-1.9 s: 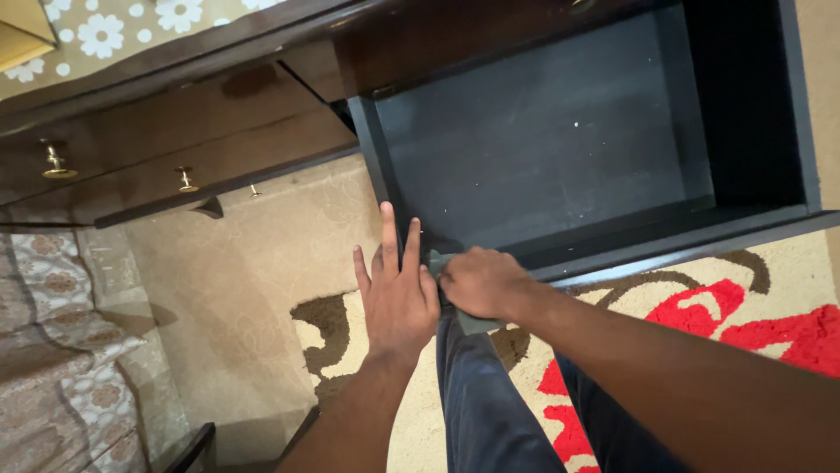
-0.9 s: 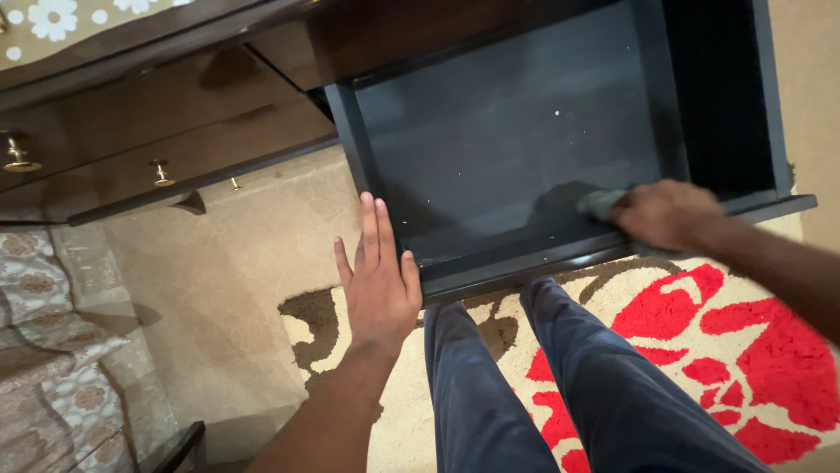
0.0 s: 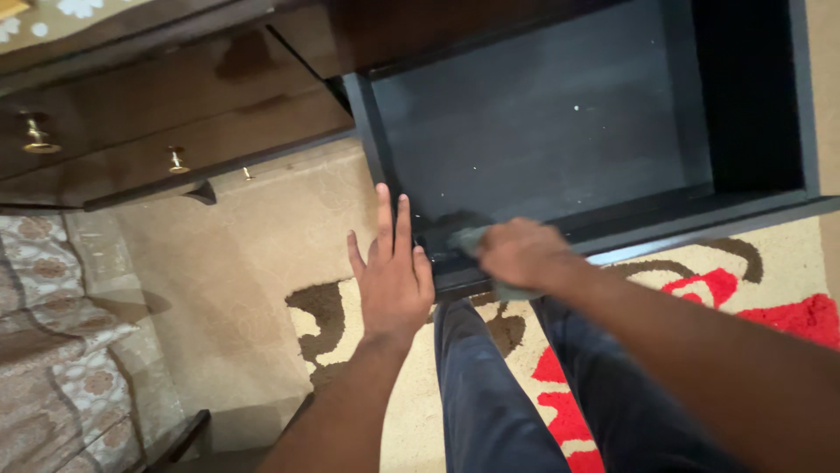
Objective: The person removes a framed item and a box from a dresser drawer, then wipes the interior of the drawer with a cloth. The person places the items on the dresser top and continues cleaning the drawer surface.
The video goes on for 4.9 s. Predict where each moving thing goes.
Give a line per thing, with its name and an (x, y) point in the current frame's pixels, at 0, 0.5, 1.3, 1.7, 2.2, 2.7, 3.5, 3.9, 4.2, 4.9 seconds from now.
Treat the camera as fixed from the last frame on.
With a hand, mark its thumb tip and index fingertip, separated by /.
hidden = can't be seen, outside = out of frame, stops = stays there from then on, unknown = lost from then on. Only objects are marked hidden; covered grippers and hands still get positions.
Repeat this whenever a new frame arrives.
gray-green cloth: (474, 242) (674, 191) (453, 301) (443, 248) (679, 189) (607, 207) (460, 301) (646, 197) (676, 190) (464, 293)
right hand: (483, 254)/(490, 253) (692, 195)/(685, 196) (431, 261)/(440, 267) (455, 261)/(462, 262) (695, 196)/(690, 197) (615, 212)/(632, 223) (434, 260)/(445, 263) (663, 202)/(655, 202) (694, 194)/(685, 197) (436, 251)/(444, 258)

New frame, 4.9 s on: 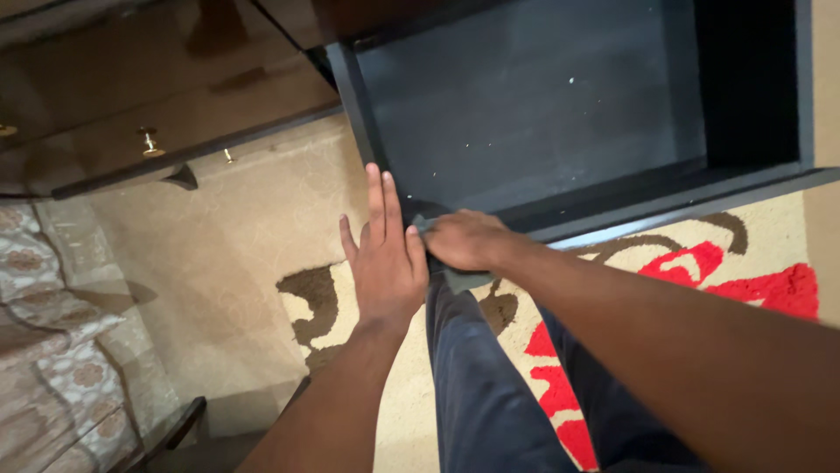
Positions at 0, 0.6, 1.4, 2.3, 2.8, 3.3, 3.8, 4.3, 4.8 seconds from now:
gray-green cloth: (459, 276) (516, 210) (592, 185) (514, 209) (671, 165) (461, 223) (495, 215) (661, 164) (520, 207)
right hand: (430, 235)/(438, 241) (529, 217)/(533, 217) (603, 188)/(615, 201) (528, 223)/(539, 226) (694, 171)/(686, 167) (468, 234)/(481, 237) (507, 222)/(509, 225) (684, 160)/(672, 171) (531, 210)/(543, 218)

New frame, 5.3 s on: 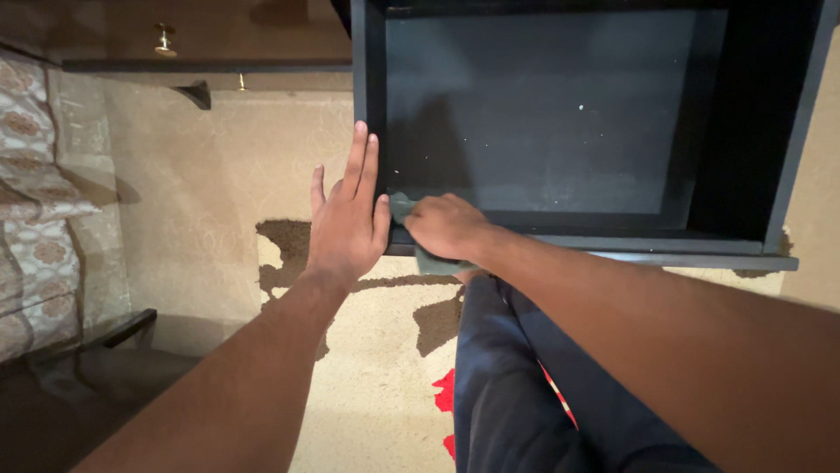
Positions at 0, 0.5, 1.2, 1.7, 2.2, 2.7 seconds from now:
gray-green cloth: (436, 263) (648, 217) (451, 210) (424, 209) (649, 217) (467, 209)
right hand: (411, 218)/(416, 227) (658, 222)/(651, 226) (462, 221)/(468, 229) (427, 218)/(438, 227) (662, 219)/(676, 229) (480, 221)/(479, 230)

